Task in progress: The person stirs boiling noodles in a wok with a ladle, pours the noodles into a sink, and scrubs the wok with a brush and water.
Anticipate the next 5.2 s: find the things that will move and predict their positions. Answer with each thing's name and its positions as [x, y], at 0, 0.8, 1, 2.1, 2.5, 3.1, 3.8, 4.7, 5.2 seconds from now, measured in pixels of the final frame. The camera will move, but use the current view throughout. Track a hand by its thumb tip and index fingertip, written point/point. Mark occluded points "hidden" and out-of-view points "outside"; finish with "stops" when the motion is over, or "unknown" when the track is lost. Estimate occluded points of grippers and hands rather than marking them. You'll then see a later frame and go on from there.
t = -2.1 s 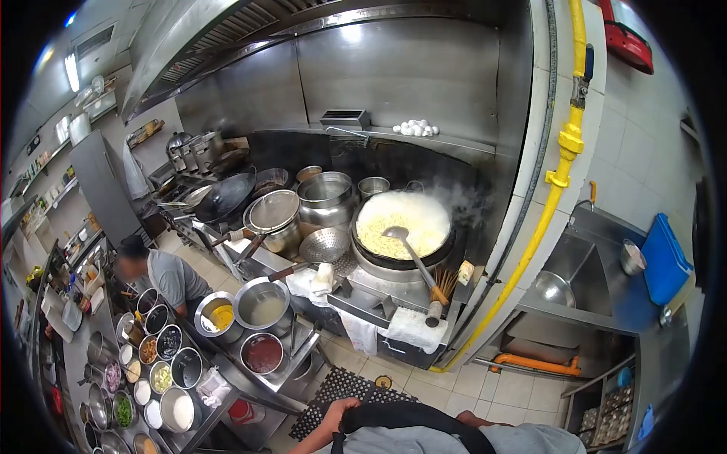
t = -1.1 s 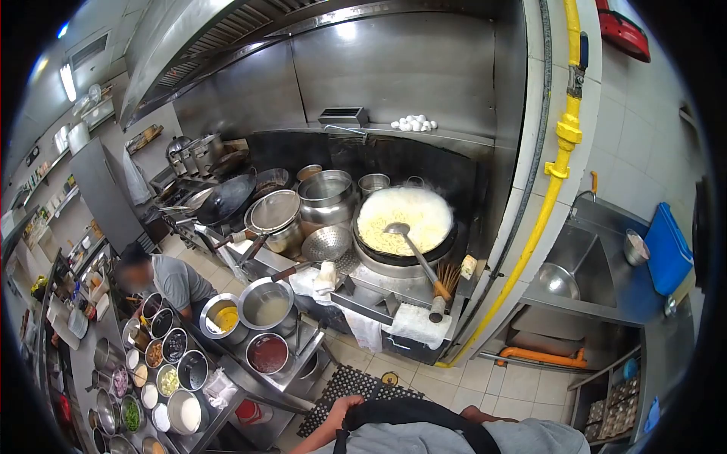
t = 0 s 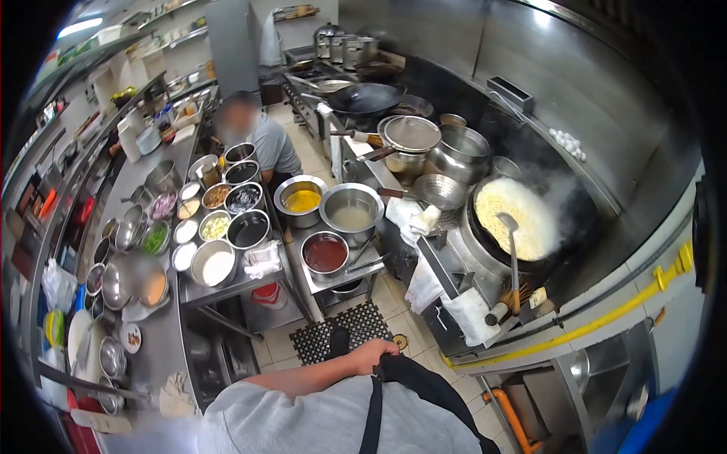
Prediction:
left hand: [396, 366]/[388, 360] [395, 364]/[386, 359] [396, 363]/[386, 357] [322, 359]/[314, 363] [364, 441]/[358, 449] outside outside stops
right hand: [435, 412]/[435, 411] [437, 405]/[437, 404] [436, 403]/[436, 401] [405, 332]/[404, 331] [398, 343]/[398, 344] [396, 382]/[394, 378] outside outside outside

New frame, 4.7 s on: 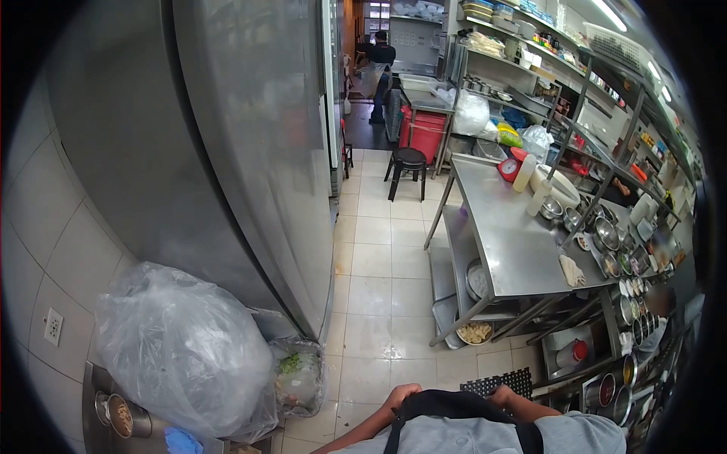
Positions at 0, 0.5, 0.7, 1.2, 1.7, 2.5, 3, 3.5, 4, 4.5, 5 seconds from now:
left hand: [422, 396]/[418, 398] [429, 395]/[425, 397] [435, 395]/[431, 396] [497, 396]/[493, 394] [585, 408]/[582, 403] [619, 409]/[619, 408] [629, 412]/[630, 409] [627, 423]/[628, 421] [619, 425]/[621, 423] [625, 426]/[628, 423] [632, 424]/[631, 423]
right hand: [485, 398]/[488, 397] [488, 402]/[490, 401] [491, 405]/[492, 403] [507, 439]/[507, 437] outside unknown

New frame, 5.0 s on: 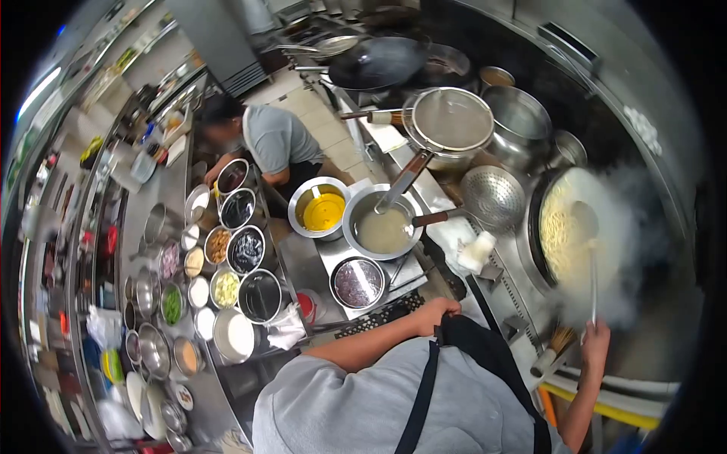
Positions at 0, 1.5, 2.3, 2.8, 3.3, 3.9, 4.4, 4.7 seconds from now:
long metal ladle with wooden handle: [593, 272] [587, 256] [610, 290] [590, 292] [601, 297] [598, 291] [584, 279] [592, 283]
left hand: [456, 327]/[449, 317] [443, 335]/[433, 331] [451, 324]/[445, 321] [443, 321]/[439, 321] [442, 321]/[440, 321] [455, 321]/[448, 317] stops
right hand: [588, 322]/[590, 315] [590, 273]/[590, 275] [598, 340]/[602, 337] [586, 306]/[585, 306] [597, 323]/[597, 320] [587, 342]/[590, 337] [578, 334]/[587, 321] [578, 333]/[592, 319]

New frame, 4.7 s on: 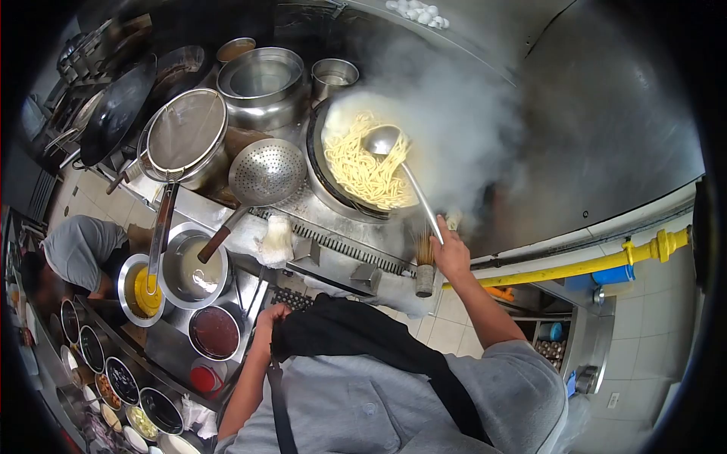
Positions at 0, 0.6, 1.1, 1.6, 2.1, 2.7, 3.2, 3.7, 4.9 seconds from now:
long metal ladle with wooden handle: [415, 187] [421, 197] [421, 197] [421, 197] [439, 172] [446, 135] [401, 200] [431, 210] [449, 222]
left hand: [293, 321]/[285, 321] [278, 333]/[278, 335] [276, 335]/[276, 337] [277, 331]/[278, 334] [289, 322]/[288, 323] [292, 326]/[289, 325] [294, 319]/[290, 321] [294, 313]/[290, 316] [314, 320]/[307, 319]
right hand: [434, 240]/[441, 217] [370, 162]/[377, 160] [383, 132]/[385, 137] [414, 141]/[420, 145] [452, 223]/[455, 220] [481, 180]/[487, 158] [431, 245]/[426, 240] [440, 242]/[442, 227] [471, 278]/[474, 255]

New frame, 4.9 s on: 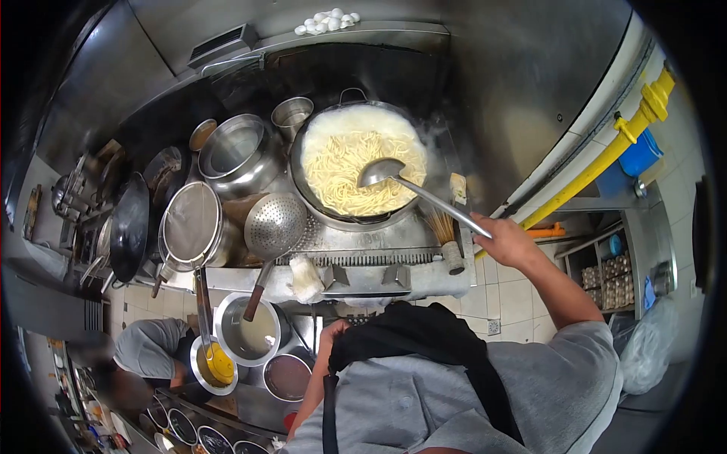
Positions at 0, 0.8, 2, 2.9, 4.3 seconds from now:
long metal ladle with wooden handle: [429, 197] [412, 192] [401, 200] [395, 158] [421, 204]
left hand: [356, 333]/[348, 335] [344, 333]/[339, 337] [344, 339]/[339, 340] [342, 343]/[339, 344] [352, 327]/[347, 329]
right hand: [479, 239]/[473, 215] [450, 232]/[446, 212] [433, 243]/[428, 227] [427, 195]/[424, 180] [461, 246]/[458, 223]

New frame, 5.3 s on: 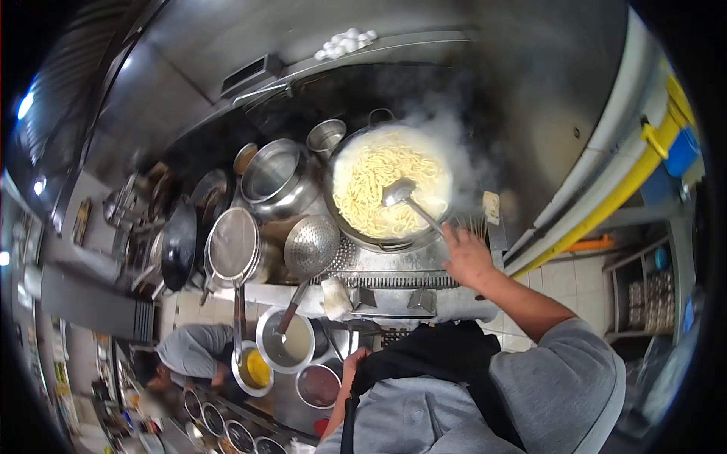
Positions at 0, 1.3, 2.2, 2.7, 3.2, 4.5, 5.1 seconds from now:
left hand: [373, 358]/[371, 360] outside outside unknown
right hand: [447, 263]/[448, 228] outside outside outside outside stops

